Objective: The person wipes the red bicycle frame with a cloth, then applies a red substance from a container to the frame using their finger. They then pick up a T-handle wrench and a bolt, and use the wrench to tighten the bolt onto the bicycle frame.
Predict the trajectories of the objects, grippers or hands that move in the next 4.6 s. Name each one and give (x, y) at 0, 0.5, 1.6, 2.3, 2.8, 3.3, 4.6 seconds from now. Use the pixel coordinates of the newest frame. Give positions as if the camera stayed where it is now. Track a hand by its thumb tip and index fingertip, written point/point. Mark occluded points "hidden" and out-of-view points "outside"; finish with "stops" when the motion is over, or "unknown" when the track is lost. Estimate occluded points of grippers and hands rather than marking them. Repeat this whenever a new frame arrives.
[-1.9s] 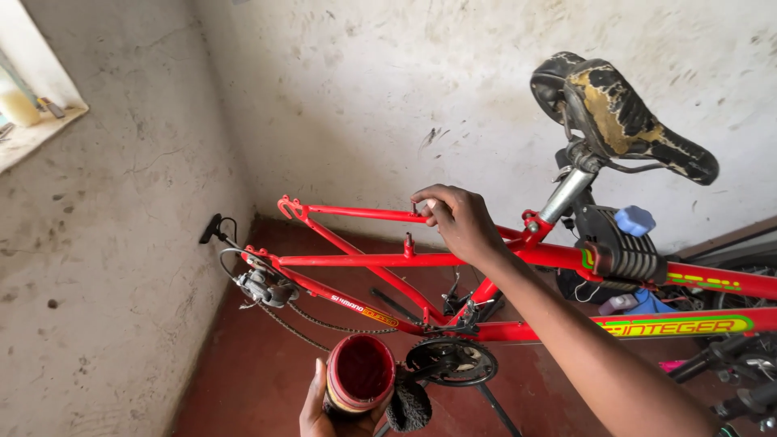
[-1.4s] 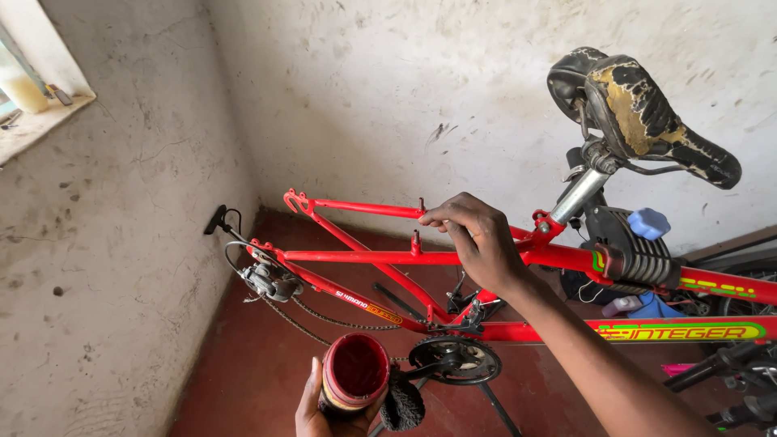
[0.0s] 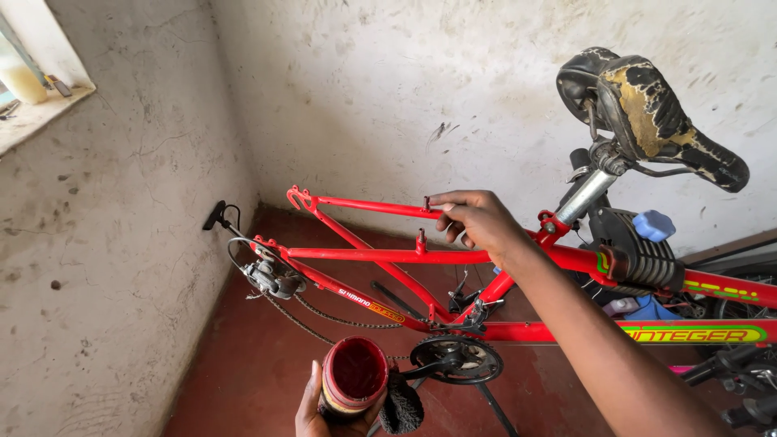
open jar of red grease: (353, 379) (352, 379) (343, 386) (349, 389) (343, 393) (348, 396) (348, 402)
dark knitted cloth: (402, 407) (400, 408) (392, 412) (397, 415) (390, 418) (396, 423) (397, 427)
left hand: (315, 360)/(340, 358) (313, 360)/(340, 357) (304, 368)/(326, 363) (310, 368)/(333, 365) (303, 372)/(329, 369) (308, 376)/(338, 373) (308, 383)/(339, 380)
right hand: (448, 208)/(428, 202) (443, 214)/(427, 205) (476, 197)/(419, 204) (458, 198)/(414, 199) (448, 203)/(424, 209) (456, 193)/(433, 204) (446, 226)/(426, 216)

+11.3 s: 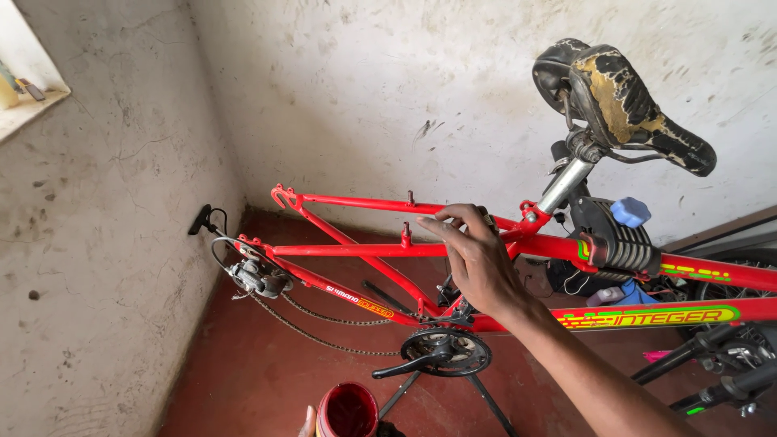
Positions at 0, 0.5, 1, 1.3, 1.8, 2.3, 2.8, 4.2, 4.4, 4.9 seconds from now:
open jar of red grease: hidden hidden (351, 396) (364, 368) (388, 360) (410, 394) (435, 311) (411, 289) stops
dark knitted cloth: hidden hidden (409, 413) (422, 411) (433, 407) (374, 420) (397, 407) (389, 380) (390, 352) (388, 390)
right hand: (450, 237)/(418, 221) (445, 255)/(424, 231) (387, 369)/(371, 337) (416, 372)/(393, 343) (434, 357)/(460, 360) (413, 428)/(420, 346) (427, 345)/(443, 278) (399, 318)/(387, 320) (392, 371)/(399, 327) (423, 389)/(414, 382)

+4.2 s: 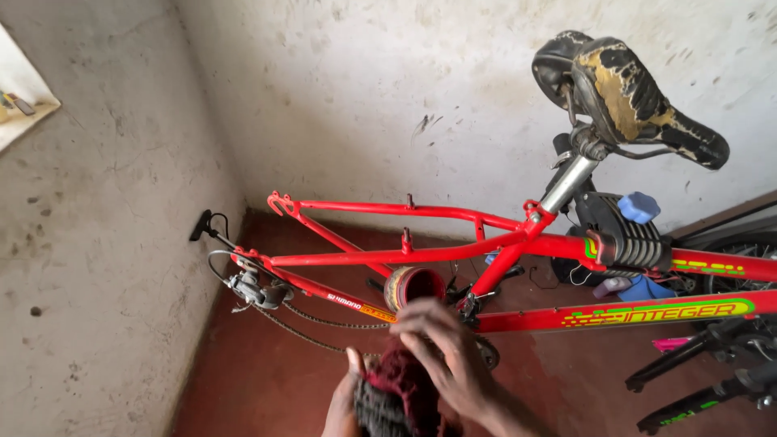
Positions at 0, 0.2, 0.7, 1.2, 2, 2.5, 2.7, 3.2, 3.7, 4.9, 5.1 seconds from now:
dark knitted cloth: (397, 395) (397, 365) (397, 401) (437, 400) (353, 388) (401, 418) outside outside outside outside outside
left hand: (346, 343)/(386, 354) (385, 364)/(390, 337) (362, 353)/(349, 391) (420, 362)/(426, 359) (333, 361)/(321, 356) (391, 399)/(395, 392) (403, 413)/(426, 417) outside outside outside outside
right hand: (405, 332)/(393, 334) (400, 386)/(406, 339) (433, 399)/(423, 392) (449, 369)/(420, 362) (393, 431)/(395, 381) (407, 397)/(411, 405) (441, 412)/(442, 423) (559, 426)/outside outside outside outside

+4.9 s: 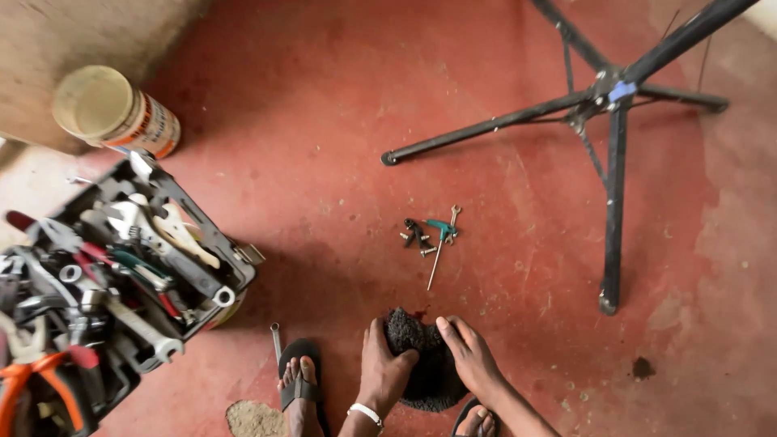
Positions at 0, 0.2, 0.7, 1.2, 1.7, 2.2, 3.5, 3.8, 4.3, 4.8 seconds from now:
dark knitted cloth: (424, 362) (418, 337) (414, 328) (414, 328) (414, 328) (414, 328) (414, 328) (414, 328) (414, 328) hidden
teal T-handle wrench: (442, 237) (442, 237) (442, 237) (442, 237) (442, 237) (442, 237) (435, 213) (417, 244) (440, 225) hidden
black brake arm with pad: (414, 232) (414, 232) (414, 232) (390, 227) (389, 223) (378, 228) (371, 243) (375, 245) (357, 248) hidden
small silver bolt: (427, 251) (427, 251) (420, 248) (410, 261) (410, 261) (410, 261) (410, 261) (412, 279) (423, 375) hidden
left hand: (413, 355)/(391, 318) (404, 320)/(384, 293) (394, 246)/(397, 240) (395, 243)/(401, 239) (404, 212)/(406, 209) (369, 210)/(378, 213) (377, 215)/(384, 222) (379, 218)/(389, 228) (384, 203)/(413, 205) unknown
right hand: (440, 320)/(447, 343) (427, 315)/(429, 323) (430, 255)/(429, 249) (402, 231)/(401, 226) (411, 221)/(408, 208) (454, 237)/(455, 232) (439, 225)/(446, 227) (419, 256)/(424, 257) (441, 231)/(432, 227) unknown

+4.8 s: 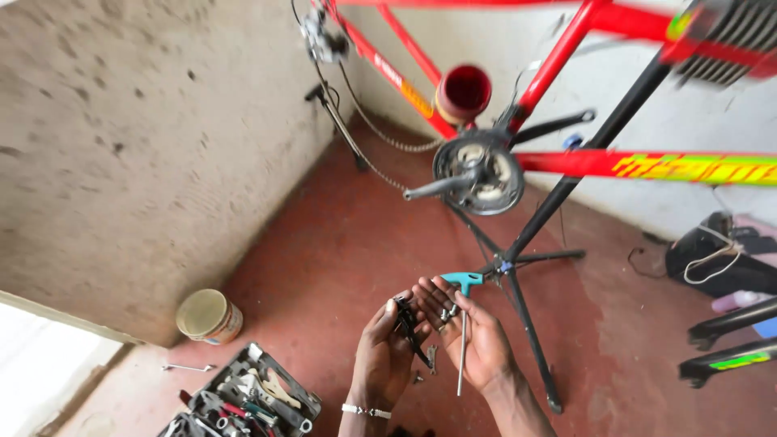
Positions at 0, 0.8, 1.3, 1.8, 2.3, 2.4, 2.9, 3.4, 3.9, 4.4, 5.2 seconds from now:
teal T-handle wrench: (465, 289) hidden hidden outside outside outside outside outside outside outside outside
black brake arm with pad: (410, 330) (535, 320) (502, 285) (535, 122) outside outside outside outside outside outside outside
small silver bolt: (447, 314) outside hidden hidden hidden hidden hidden hidden hidden hidden hidden
left hand: (391, 302)/(409, 295) (611, 294)/(603, 299) (569, 268)/(557, 255) (600, 117)/(568, 91) outside outside outside outside outside outside outside
right hand: (455, 295)/(433, 280) (710, 233)/(645, 174) (604, 224)/(571, 161) (570, 76)/(554, 50) outside outside outside outside outside outside outside

